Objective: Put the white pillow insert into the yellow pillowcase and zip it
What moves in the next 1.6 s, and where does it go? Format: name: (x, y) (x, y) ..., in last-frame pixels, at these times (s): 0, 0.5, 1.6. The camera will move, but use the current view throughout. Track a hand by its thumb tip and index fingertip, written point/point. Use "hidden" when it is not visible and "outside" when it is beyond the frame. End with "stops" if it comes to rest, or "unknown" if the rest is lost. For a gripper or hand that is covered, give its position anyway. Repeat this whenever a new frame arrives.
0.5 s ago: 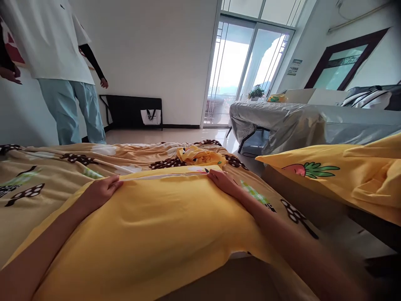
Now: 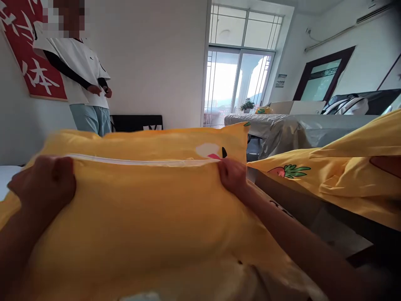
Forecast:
yellow pillowcase with white pillow insert: (147, 213) (155, 225) (165, 228)
left hand: (77, 163)/(67, 175) (84, 174)/(79, 181) (159, 177)/(151, 185)
right hand: (216, 164)/(217, 169) (218, 157)/(220, 165) (188, 177)/(190, 180)

